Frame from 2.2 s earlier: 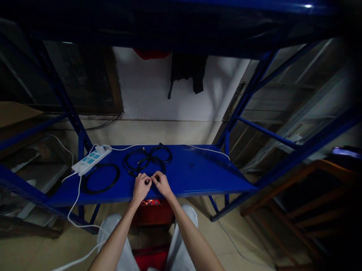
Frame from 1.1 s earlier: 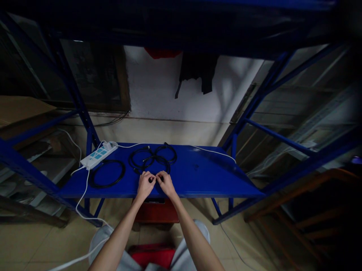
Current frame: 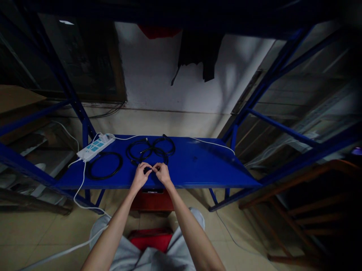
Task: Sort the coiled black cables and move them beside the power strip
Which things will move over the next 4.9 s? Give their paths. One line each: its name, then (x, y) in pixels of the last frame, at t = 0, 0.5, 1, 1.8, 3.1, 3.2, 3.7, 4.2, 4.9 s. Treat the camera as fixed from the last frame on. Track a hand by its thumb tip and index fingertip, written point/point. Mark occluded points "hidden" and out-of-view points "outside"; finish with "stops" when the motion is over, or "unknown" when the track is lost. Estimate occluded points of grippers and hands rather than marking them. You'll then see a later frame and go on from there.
right hand: (153, 167)/(152, 169) (153, 169)/(152, 170) (153, 170)/(153, 166) (152, 171)/(152, 168) (152, 169)/(152, 169) (153, 167)/(153, 168) (157, 168)/(152, 167) (157, 169)/(152, 164) (160, 170)/(155, 159)

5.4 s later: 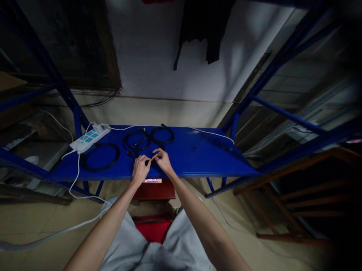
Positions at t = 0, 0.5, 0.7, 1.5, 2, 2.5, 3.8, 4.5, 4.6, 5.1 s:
right hand: (157, 159)/(153, 153) (154, 157)/(152, 156) (153, 157)/(151, 157) (148, 160)/(148, 159) (147, 162)/(148, 161) (149, 161)/(149, 161) (150, 159)/(152, 161) (150, 160)/(152, 162) (150, 161)/(151, 162) (151, 162)/(151, 158)

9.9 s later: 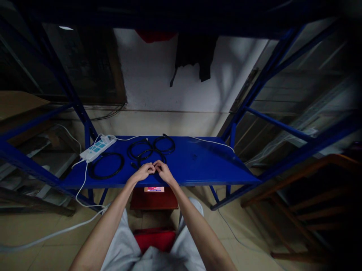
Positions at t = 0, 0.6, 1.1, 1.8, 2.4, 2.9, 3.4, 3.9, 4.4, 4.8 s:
right hand: (157, 168)/(153, 166) (155, 169)/(152, 167) (151, 173)/(149, 172) (151, 171)/(150, 173) (151, 170)/(151, 172) (151, 171)/(151, 172) (152, 171)/(151, 164) (153, 170)/(152, 163) (152, 171)/(152, 165) (152, 170)/(151, 167)

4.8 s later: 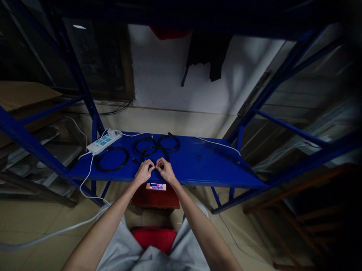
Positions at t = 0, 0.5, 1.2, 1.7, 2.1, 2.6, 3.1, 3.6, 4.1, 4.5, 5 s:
left hand: (152, 167)/(153, 169) (152, 166)/(153, 168) (152, 166)/(153, 168) (151, 166)/(152, 167) (152, 171)/(153, 162) (152, 169)/(152, 164) (152, 168)/(152, 168) (153, 168)/(154, 168) (153, 168)/(153, 168) stops
right hand: (157, 167)/(156, 164) (157, 166)/(158, 165) (154, 167)/(154, 168) (154, 167)/(155, 168) (154, 168)/(154, 170) (153, 168)/(152, 167) (158, 166)/(155, 166) (155, 165)/(154, 166) (156, 167)/(154, 166) (155, 168)/(151, 169) (155, 167)/(152, 169)

